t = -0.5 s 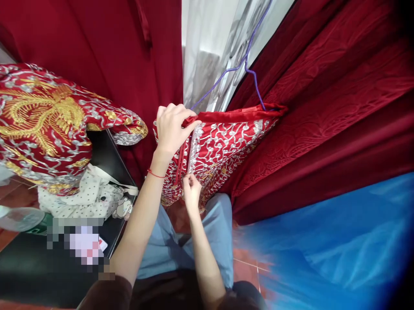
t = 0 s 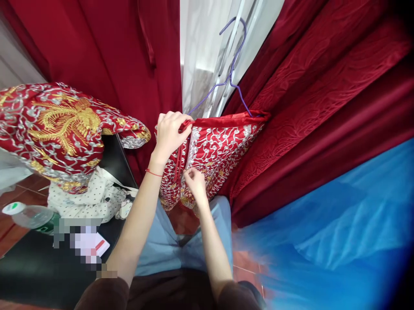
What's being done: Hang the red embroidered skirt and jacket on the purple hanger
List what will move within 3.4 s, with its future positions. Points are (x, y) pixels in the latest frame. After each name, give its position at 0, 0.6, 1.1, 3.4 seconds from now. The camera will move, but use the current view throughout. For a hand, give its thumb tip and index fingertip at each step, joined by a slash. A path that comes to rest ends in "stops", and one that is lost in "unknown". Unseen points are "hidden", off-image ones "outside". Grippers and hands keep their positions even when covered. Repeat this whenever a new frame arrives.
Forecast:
red embroidered skirt: (207, 155) (198, 168) (194, 175) (188, 181)
purple wire hanger: (228, 86) (217, 88) stops
left hand: (191, 124)/(192, 122) (175, 126)/(177, 110) unknown
right hand: (187, 166)/(189, 173) (214, 137)/(212, 129) (230, 142)/(228, 140) (195, 141)/(196, 137)

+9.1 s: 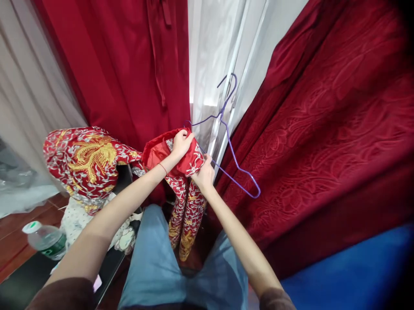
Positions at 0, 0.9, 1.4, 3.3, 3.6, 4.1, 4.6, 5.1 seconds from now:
red embroidered skirt: (184, 177) (193, 190) (193, 205) (183, 204) (187, 206) (183, 211) (179, 210) (197, 205)
left hand: (193, 135)/(187, 140) (167, 158)/(166, 158) (176, 152)/(174, 156) (153, 134)/(148, 136) (167, 127)/(168, 127) (188, 144)/(184, 144) (189, 146)/(185, 146) (180, 141)/(179, 141)
right hand: (191, 169)/(203, 156) (216, 171)/(216, 162) (226, 189)/(221, 175) (212, 176)/(214, 177) (216, 177)/(217, 178) (224, 177)/(221, 168) (170, 251)/(171, 221) (256, 221)/(251, 217)

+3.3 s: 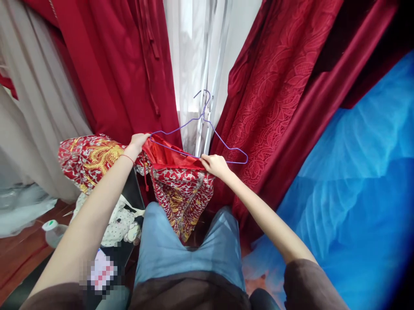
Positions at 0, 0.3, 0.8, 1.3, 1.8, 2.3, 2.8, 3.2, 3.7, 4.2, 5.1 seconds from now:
red embroidered skirt: (181, 185) (184, 186) (181, 191) (178, 190) (192, 184) (203, 185) (205, 181) (201, 184) (199, 183) stops
left hand: (152, 135)/(148, 136) (163, 127)/(163, 128) (180, 139)/(177, 140) (181, 141)/(178, 141) (174, 137)/(172, 139) (173, 137)/(171, 141) (175, 138)/(174, 140) (176, 139)/(174, 141) (176, 140)/(172, 143) (171, 136)/(168, 138) (172, 138)/(168, 140)
right hand: (200, 159)/(202, 162) (203, 161)/(204, 162) (209, 159)/(206, 154) (174, 222)/(172, 202) (235, 187)/(232, 187) (257, 162)/(251, 162) (267, 159)/(261, 157) (253, 150)/(247, 150) (242, 132)/(240, 138) (246, 139)/(245, 140) (216, 124)/(217, 124)

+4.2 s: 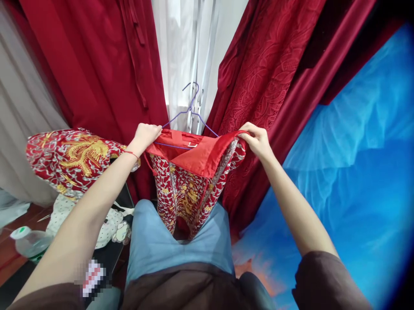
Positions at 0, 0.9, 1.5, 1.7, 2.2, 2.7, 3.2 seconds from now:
left hand: (160, 129)/(157, 132) (161, 131)/(157, 134) (166, 135)/(163, 135) (167, 135)/(164, 136) (165, 135)/(162, 132) (164, 133)/(165, 139) (168, 141)/(169, 128)
right hand: (236, 132)/(235, 134) (206, 117)/(207, 117) (194, 142)/(192, 129) (183, 144)/(178, 143) (172, 134)/(171, 134) (168, 132)/(170, 134) (168, 126)/(169, 131)

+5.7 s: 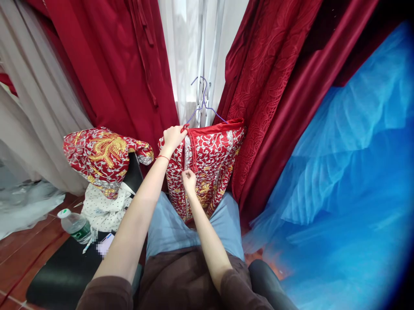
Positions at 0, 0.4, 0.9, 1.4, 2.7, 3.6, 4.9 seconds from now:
right hand: (183, 172)/(183, 175) (183, 172)/(183, 175) (181, 168)/(182, 172) (180, 173)/(180, 176) (184, 168)/(184, 172) (185, 163)/(184, 165) (184, 157)/(184, 158)

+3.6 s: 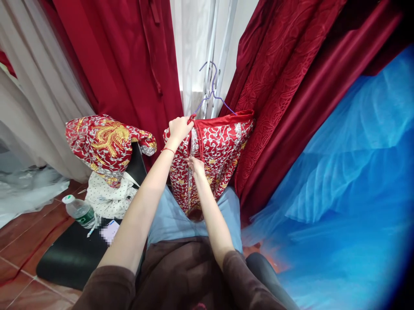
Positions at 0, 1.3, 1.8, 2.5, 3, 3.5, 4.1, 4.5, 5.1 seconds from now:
left hand: (191, 120)/(189, 124) (191, 120)/(189, 123) (191, 120)/(188, 122) (187, 133)/(183, 124) (186, 150)/(186, 149) (188, 151)/(188, 151) (185, 154)/(185, 153) (192, 147)/(197, 149) (191, 156)/(195, 157)
right hand: (188, 155)/(187, 157) (188, 149)/(188, 149) (189, 147)/(189, 149) (186, 143)/(188, 148) (183, 141)/(185, 147) (188, 119)/(187, 130) (192, 135)/(195, 138) (193, 160)/(194, 160) (189, 167)/(190, 170)

